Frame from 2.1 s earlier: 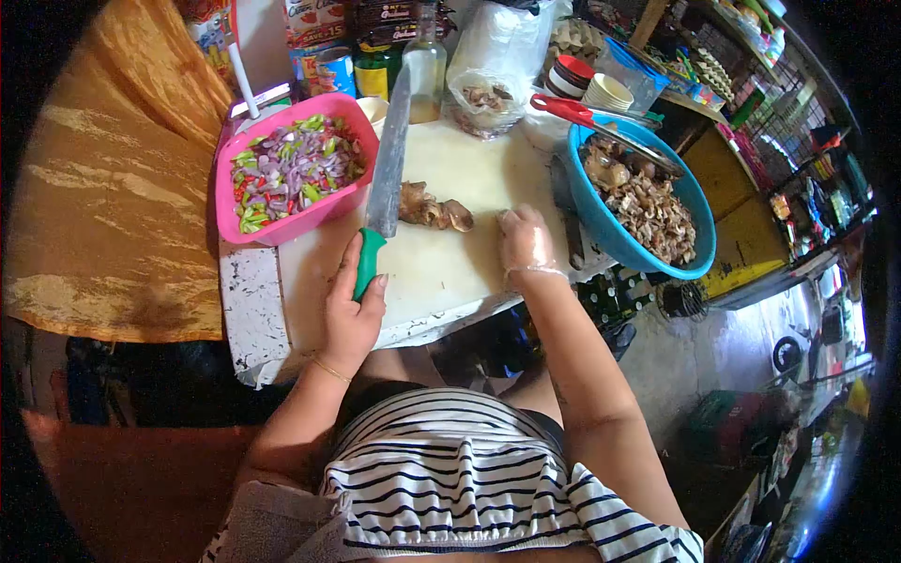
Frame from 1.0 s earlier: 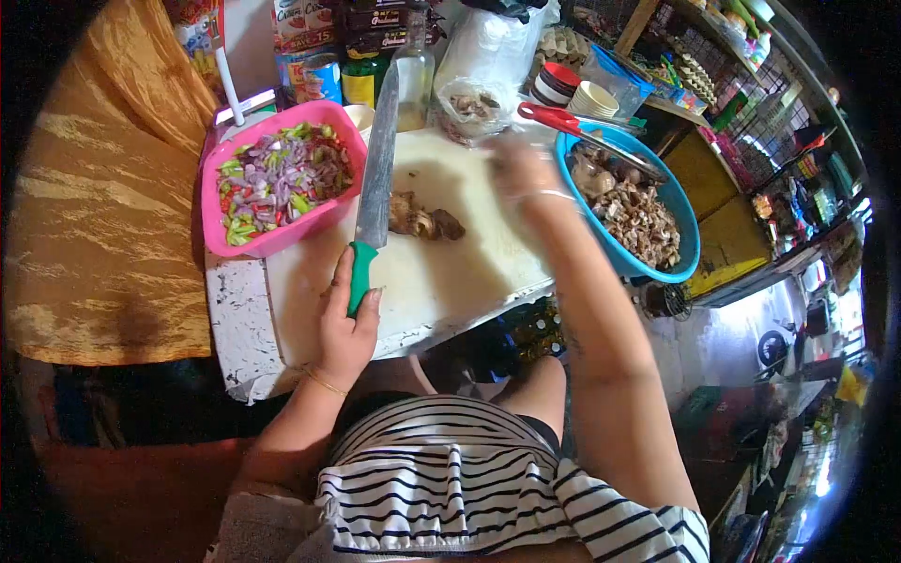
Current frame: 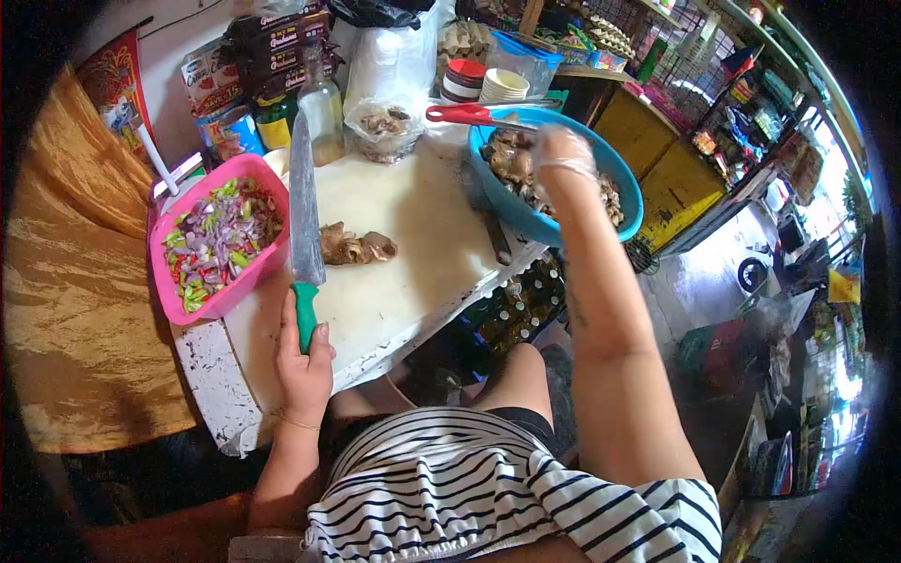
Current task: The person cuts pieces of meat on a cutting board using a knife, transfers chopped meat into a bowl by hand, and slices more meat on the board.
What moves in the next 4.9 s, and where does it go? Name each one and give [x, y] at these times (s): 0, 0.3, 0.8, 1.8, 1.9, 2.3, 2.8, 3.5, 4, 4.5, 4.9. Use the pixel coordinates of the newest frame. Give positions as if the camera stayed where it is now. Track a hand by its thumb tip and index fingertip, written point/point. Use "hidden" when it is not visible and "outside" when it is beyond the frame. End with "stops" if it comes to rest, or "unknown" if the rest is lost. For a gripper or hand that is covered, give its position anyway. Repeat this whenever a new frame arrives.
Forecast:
large knife with green handle: [306, 236] [305, 230] [305, 234] [301, 235] [301, 238] [309, 234] [337, 249] [363, 229] [368, 217] [361, 262] [374, 215]
brown piece of cooked meat: [356, 246] [356, 246] [356, 246] [356, 246] [339, 246] [398, 233] [378, 248] stops
left hand: [322, 329]/[293, 291] [323, 327]/[292, 288] [324, 331]/[294, 291] [321, 328]/[289, 291] [322, 328]/[288, 292] [323, 328]/[293, 290] [339, 334]/[317, 288] [348, 314]/[338, 264] [346, 289]/[342, 240] [346, 356]/[335, 299] [354, 284]/[351, 236]
right hand: [533, 143]/[535, 143] [558, 156]/[565, 166] [569, 163]/[569, 169] [413, 206]/[413, 195] [353, 260]/[340, 233] [420, 238]/[399, 221] [387, 266]/[391, 242] [387, 265]/[388, 247] stops

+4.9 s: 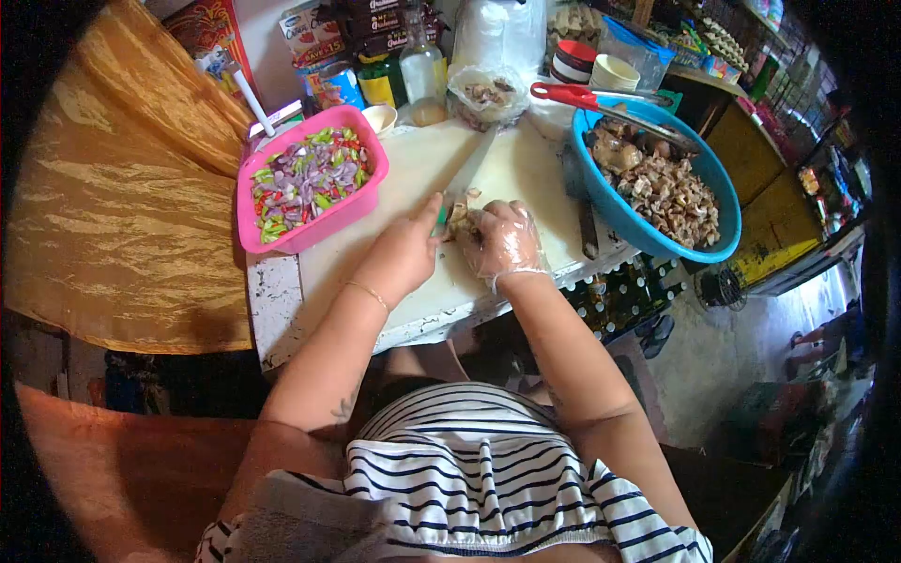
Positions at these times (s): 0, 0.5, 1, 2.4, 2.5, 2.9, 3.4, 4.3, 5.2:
large knife with green handle: [463, 180] [455, 223] [472, 183] [449, 239] [458, 225] [453, 195] [422, 191] [467, 240] [463, 249]
brown piece of cooked meat: [462, 215] [465, 225] [474, 223] [480, 228] [473, 224] [491, 224] [485, 219] [481, 227] [479, 225]
left hand: [431, 245]/[436, 197] [419, 302]/[426, 245] [439, 251]/[447, 199] [415, 303]/[420, 250] [426, 287]/[430, 234] [430, 265]/[421, 218] [414, 270]/[396, 223] [412, 330]/[431, 269] [410, 323]/[431, 264]
right hand: [469, 235]/[474, 222] [473, 236]/[482, 224] [479, 240]/[483, 215] [485, 235]/[488, 221] [481, 234]/[486, 221] [506, 204]/[511, 189] [497, 194]/[502, 184] [490, 250]/[492, 240] [491, 252]/[491, 246]

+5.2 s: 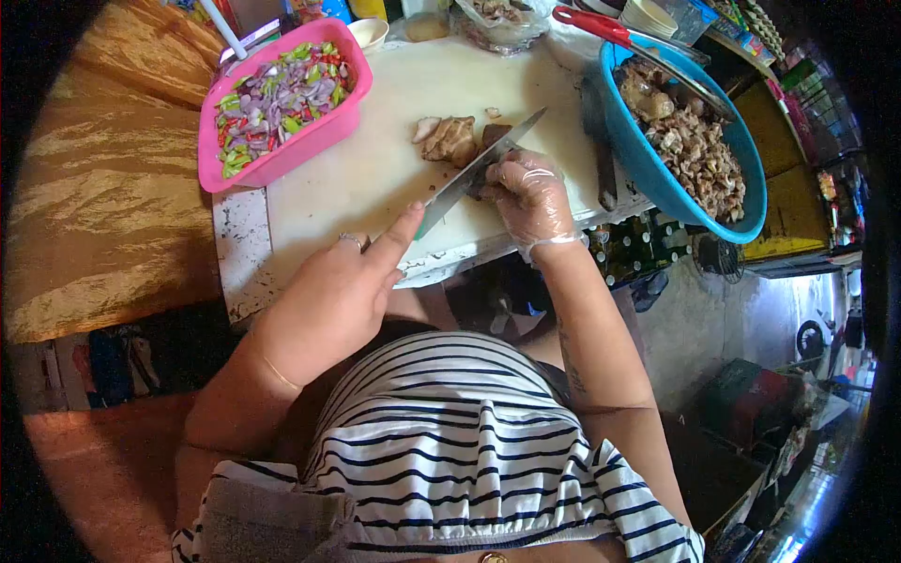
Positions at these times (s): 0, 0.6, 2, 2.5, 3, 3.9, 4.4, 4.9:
large knife with green handle: [460, 186] [514, 136] [362, 114] [406, 155] [431, 116] [397, 146] [469, 105] [398, 180]
brown piece of cooked meat: [479, 155] [459, 139] [474, 157] [446, 166] [451, 165] [450, 163] [454, 172] [447, 167]
left hand: [389, 276]/[419, 202] [466, 202]/[480, 147] [356, 213]/[331, 163] [360, 248]/[368, 182] [378, 200]/[389, 138] [343, 236]/[356, 160] [422, 178]/[439, 121] [329, 270]/[335, 195]
right hand: [492, 188]/[494, 182] [494, 187]/[504, 184] [473, 97]/[480, 86] [442, 149]/[455, 131] [454, 147]/[462, 125] [464, 147]/[474, 134] [459, 160]/[461, 146] [462, 163]/[465, 144]

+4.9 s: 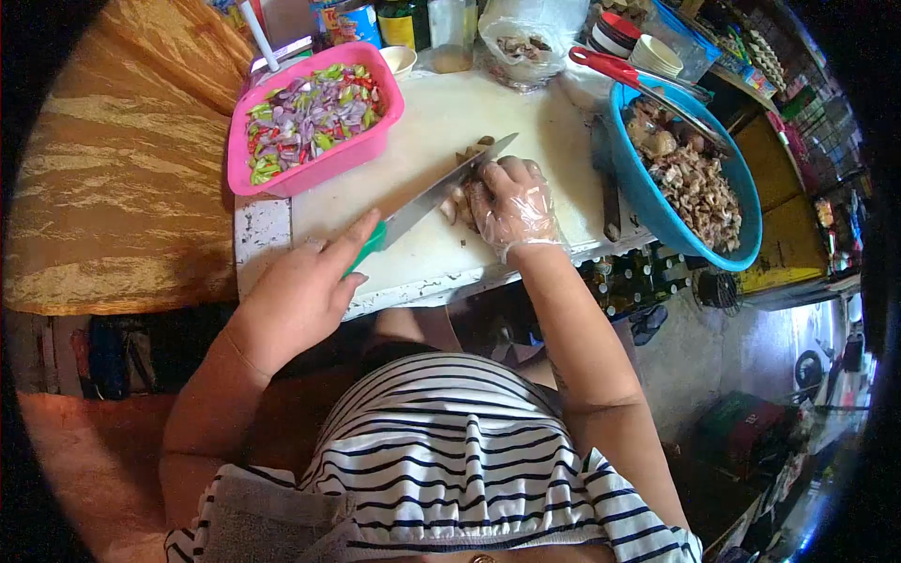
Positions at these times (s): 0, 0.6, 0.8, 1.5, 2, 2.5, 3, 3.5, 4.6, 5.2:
large knife with green handle: [427, 201] [505, 143] [481, 140] [508, 144] [468, 142] [473, 126] [488, 161] [471, 149] [464, 129] [458, 147]
brown piece of cooked meat: [466, 194] [470, 202] [481, 195] [475, 198] [483, 186] [481, 183] [486, 191] stops
left hand: [356, 279]/[368, 210] [442, 197]/[437, 174] [425, 205]/[414, 172] [446, 198]/[436, 174] [407, 207]/[394, 181] [414, 195]/[402, 171] [422, 210]/[411, 187] [413, 208]/[401, 185] [405, 204]/[389, 182] [396, 215]/[381, 193]
right hand: [482, 191]/[485, 174] [482, 195]/[481, 174] [505, 186]/[514, 168] [485, 193]/[488, 174] [516, 171]/[522, 166] [514, 163]/[516, 157] [523, 161]/[523, 158] [510, 162]/[511, 153] [519, 152]/[512, 150] [535, 148]/[527, 144]

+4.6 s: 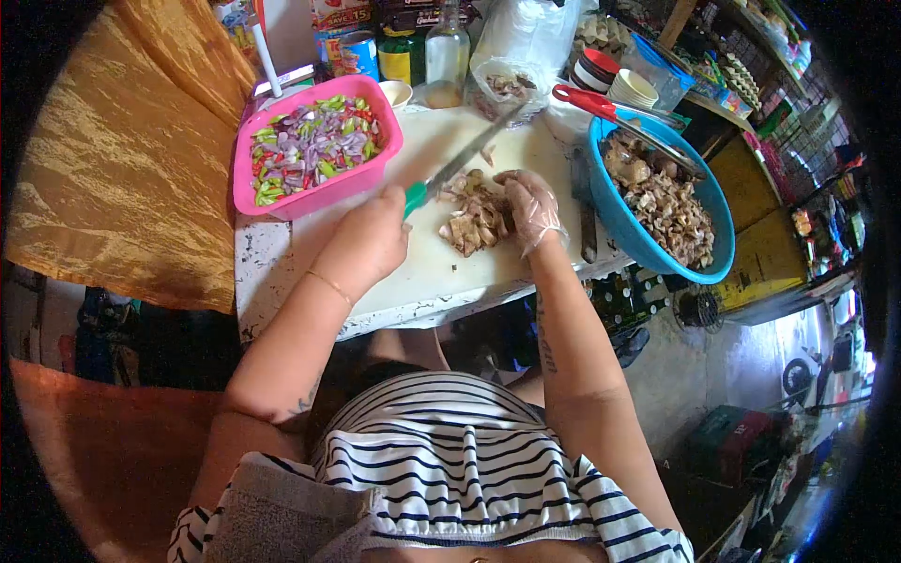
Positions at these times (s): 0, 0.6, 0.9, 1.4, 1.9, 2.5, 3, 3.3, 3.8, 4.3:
large knife with green handle: [458, 163] [453, 179] [449, 195] [454, 214] [501, 180] [464, 214] [477, 197] [461, 217] [466, 209] [495, 186]
left hand: [403, 230]/[389, 210] [395, 240]/[382, 220] [397, 249]/[384, 227] [391, 270]/[382, 250] [440, 224]/[438, 205] [396, 268]/[390, 247] [412, 256]/[402, 231] [401, 272]/[390, 248] [399, 266]/[387, 238] [443, 235]/[432, 213]
right hand: [506, 184]/[499, 182] [520, 180]/[513, 177] [520, 179]/[515, 177] [489, 219]/[494, 210] [485, 222]/[488, 211] [486, 220]/[491, 211] [501, 220]/[511, 214] [488, 220]/[496, 214] [484, 224]/[491, 219] [492, 226]/[495, 220]

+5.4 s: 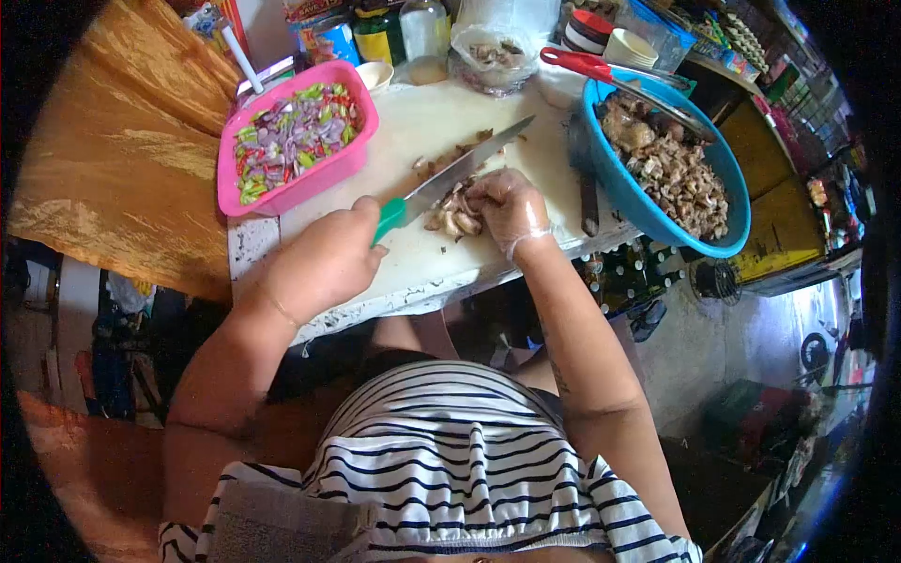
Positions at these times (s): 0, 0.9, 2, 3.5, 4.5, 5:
large knife with green handle: [442, 183] [433, 183] [410, 169] [450, 154] [467, 150] [443, 195]
left hand: [382, 251]/[367, 223] [371, 254]/[354, 228] [382, 254]/[375, 230] [412, 225]/[419, 174] [426, 208]/[438, 159] [376, 271]/[399, 210]
right hand: [475, 202]/[472, 194] [463, 206]/[458, 193] [491, 140]/[506, 124] [462, 171]/[461, 164] [475, 173]/[480, 167] [459, 219]/[463, 194]

